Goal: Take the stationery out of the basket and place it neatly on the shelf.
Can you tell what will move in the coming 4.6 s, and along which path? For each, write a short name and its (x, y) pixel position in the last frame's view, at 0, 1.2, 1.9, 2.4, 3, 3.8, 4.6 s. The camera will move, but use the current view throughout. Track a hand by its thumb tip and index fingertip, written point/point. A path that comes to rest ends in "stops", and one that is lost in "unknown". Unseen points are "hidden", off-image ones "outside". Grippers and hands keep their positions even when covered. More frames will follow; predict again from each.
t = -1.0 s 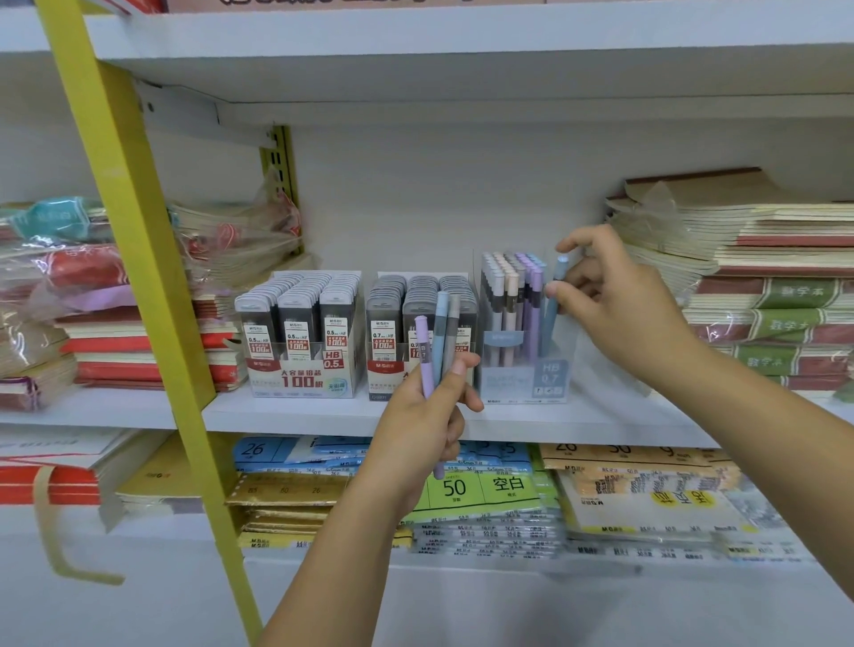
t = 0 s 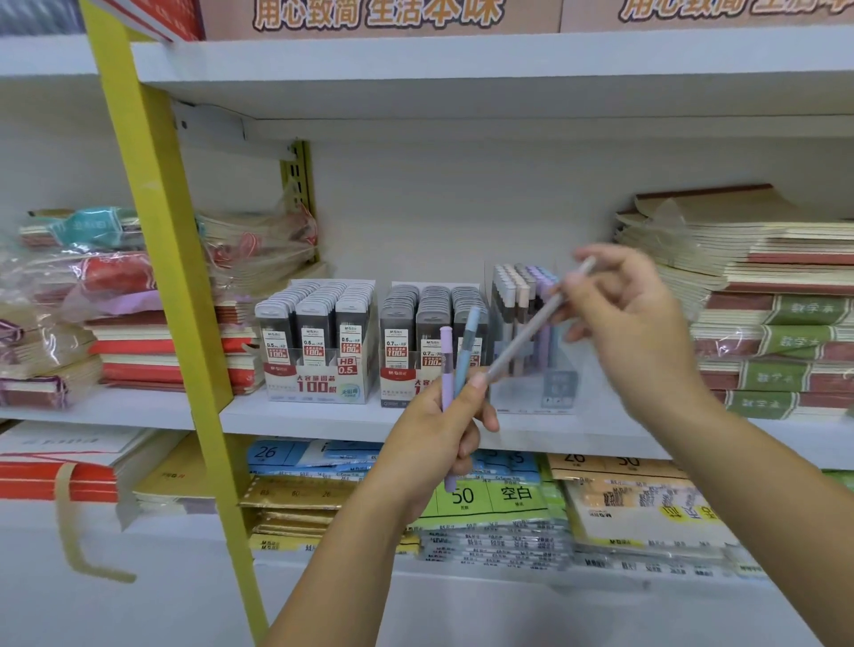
blue pencil lead tube: (466, 352) (456, 347) (590, 276) (566, 322) (561, 330) hidden hidden
purple pencil lead tube: (447, 382) (443, 379) (457, 376) (468, 370) (471, 362) (585, 287) (554, 328)
left hand: (482, 373)/(502, 375) (466, 367)/(493, 367) (486, 376)/(501, 380) (470, 372)/(494, 377) (474, 368)/(497, 365) (510, 377)/(503, 325) (511, 391)/(505, 331)
right hand: (568, 275)/(569, 255) (530, 304)/(535, 283) (625, 239)/(637, 209) (565, 298)/(558, 274) (565, 309)/(558, 286) (603, 250)/(619, 229) (553, 293)/(555, 279)

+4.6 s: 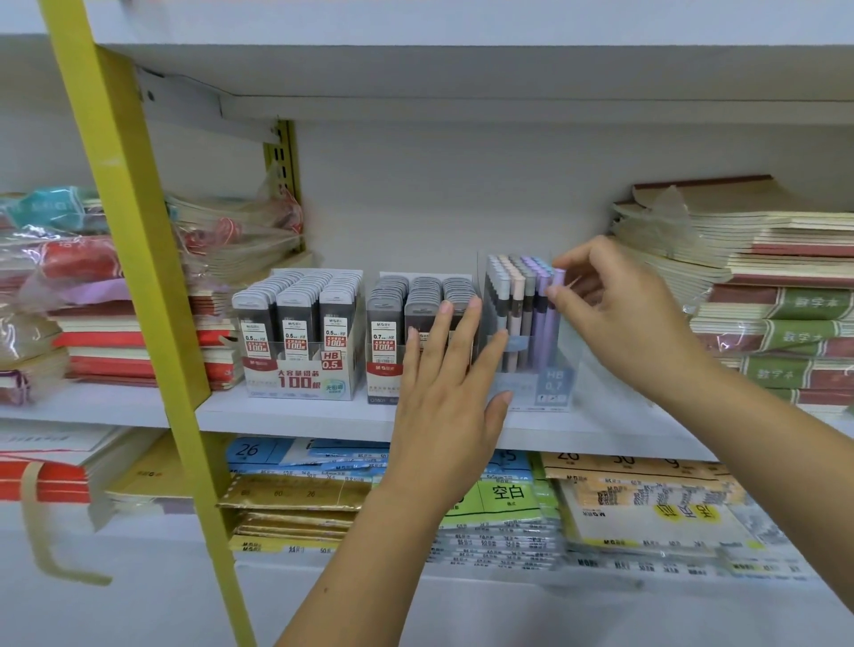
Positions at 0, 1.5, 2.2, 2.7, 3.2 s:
clear display box of pastel lead tubes: (528, 336) (520, 329) (520, 299) stops
left hand: (503, 388)/(498, 324) (421, 331)/(421, 272) (325, 302)/(331, 263) (343, 306)/(349, 267) (353, 309)/(360, 268)
right hand: (549, 285)/(552, 269) (506, 320)/(517, 253) (368, 304)/(376, 264) (399, 295)/(410, 260) (410, 311)/(426, 268)

